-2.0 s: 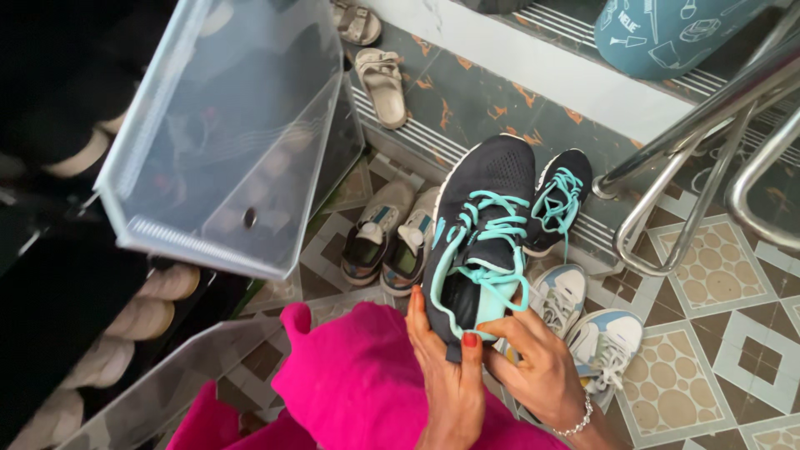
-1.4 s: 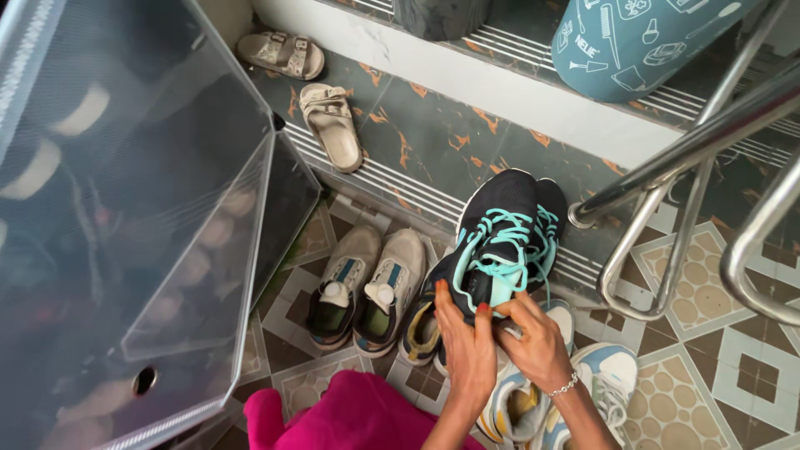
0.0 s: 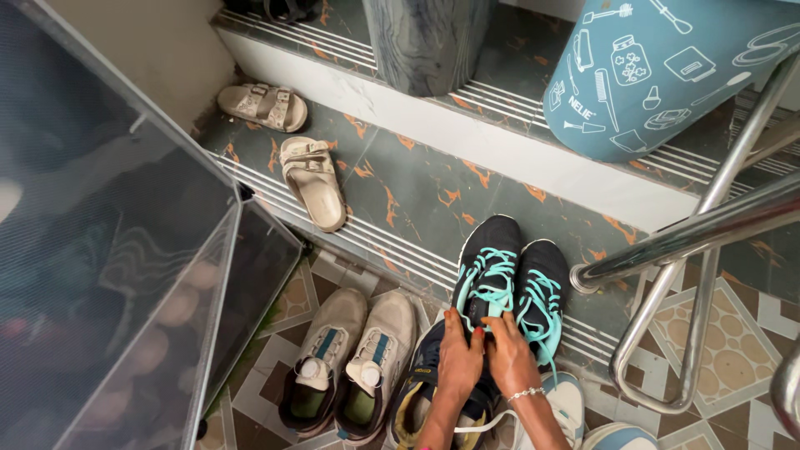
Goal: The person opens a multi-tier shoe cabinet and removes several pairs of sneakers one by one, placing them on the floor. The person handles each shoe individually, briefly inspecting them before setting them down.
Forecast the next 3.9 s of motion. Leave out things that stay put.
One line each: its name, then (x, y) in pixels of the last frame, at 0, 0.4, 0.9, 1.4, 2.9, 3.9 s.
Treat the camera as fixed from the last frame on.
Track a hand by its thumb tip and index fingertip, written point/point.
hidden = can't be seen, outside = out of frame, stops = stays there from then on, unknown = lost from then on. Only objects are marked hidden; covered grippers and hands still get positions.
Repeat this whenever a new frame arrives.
black sneaker with turquoise laces: (488, 273) (488, 282) (481, 320) hidden hidden hidden
left hand: (478, 328)/(449, 308) (483, 347)/(454, 325) (415, 417)/(381, 376) outside outside outside
right hand: (491, 340)/(487, 320) (495, 349)/(489, 324) (434, 409)/(425, 370) outside outside outside

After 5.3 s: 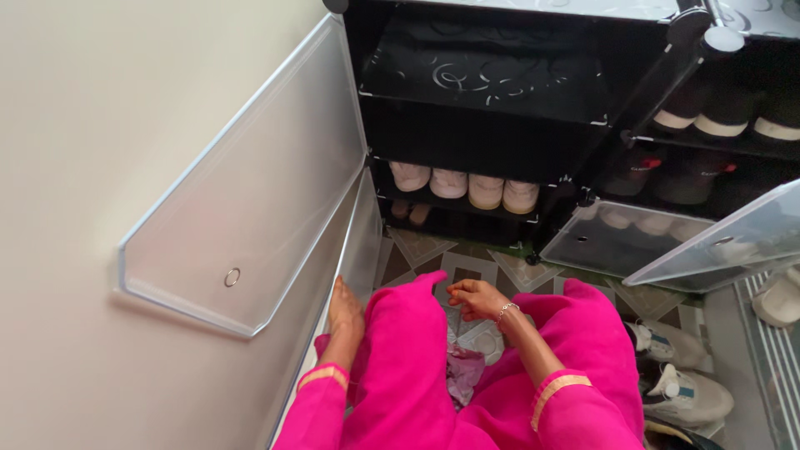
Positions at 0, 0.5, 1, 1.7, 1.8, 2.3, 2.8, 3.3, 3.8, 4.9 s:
white lace-up sneaker: (520, 196) (520, 196) (520, 196) (516, 199) (516, 199) (509, 215) hidden hidden hidden (510, 212)
left hand: (358, 313)/(352, 296) (360, 328)/(358, 331) (442, 246)/(437, 243) (505, 221)/(497, 205) (505, 217)/(500, 205) (505, 219)/(504, 216) (505, 223)/(502, 222) (510, 227)/(510, 225) (513, 224)/(513, 226) (507, 226)/(501, 223)
right hand: (454, 293)/(449, 291) (459, 280)/(454, 277) (488, 259)/(482, 254) (510, 222)/(522, 212) (507, 221)/(520, 214) (498, 238)/(506, 225) (505, 242)/(511, 231) (511, 242)/(514, 242) (505, 239)/(512, 235) (506, 244)/(512, 230)

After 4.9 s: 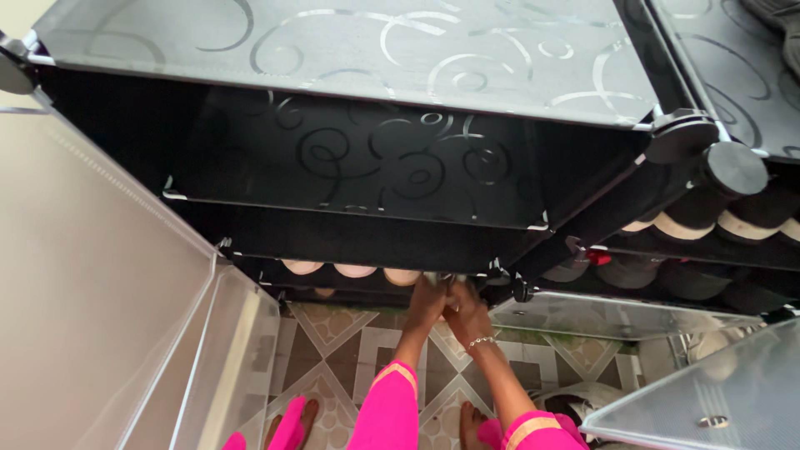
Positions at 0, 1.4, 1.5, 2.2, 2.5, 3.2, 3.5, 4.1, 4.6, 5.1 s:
white lace-up sneaker: (444, 278) (439, 291) (439, 292) (451, 299) (461, 321) (492, 397) (523, 445) outside outside outside
left hand: (444, 276)/(436, 269) (434, 294)/(422, 280) (434, 296)/(423, 283) (437, 331)/(426, 331) (447, 368)/(434, 351) outside/(445, 410) outside outside outside outside
right hand: (444, 305)/(449, 288) (418, 318)/(455, 274) (421, 321)/(459, 278) (430, 363)/(472, 317) (440, 405)/(483, 353) outside outside outside outside outside

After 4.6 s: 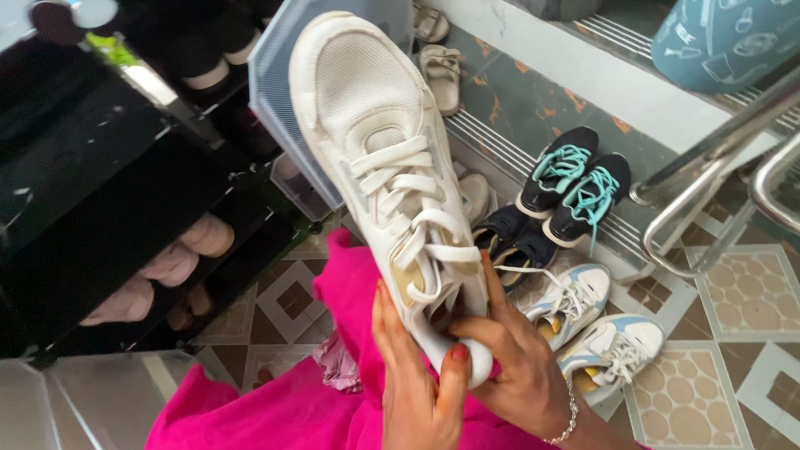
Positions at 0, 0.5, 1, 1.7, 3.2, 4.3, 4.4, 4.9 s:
white lace-up sneaker: (390, 194) (492, 158) (535, 142) (533, 176) (529, 119) (531, 125) (529, 123) (529, 131)
left hand: (454, 349)/(380, 290) (478, 306)/(439, 254) (497, 288)/(465, 240) (500, 288)/(469, 254) (514, 180)/(489, 172) (520, 182)/(491, 178) (520, 183)/(490, 178) (507, 195)/(484, 197)
right hand: (451, 359)/(461, 322) (484, 323)/(504, 270) (495, 311)/(546, 248) (502, 309)/(541, 258) (503, 211)/(534, 192) (510, 203)/(523, 196) (510, 201)/(524, 192) (501, 217)/(512, 206)

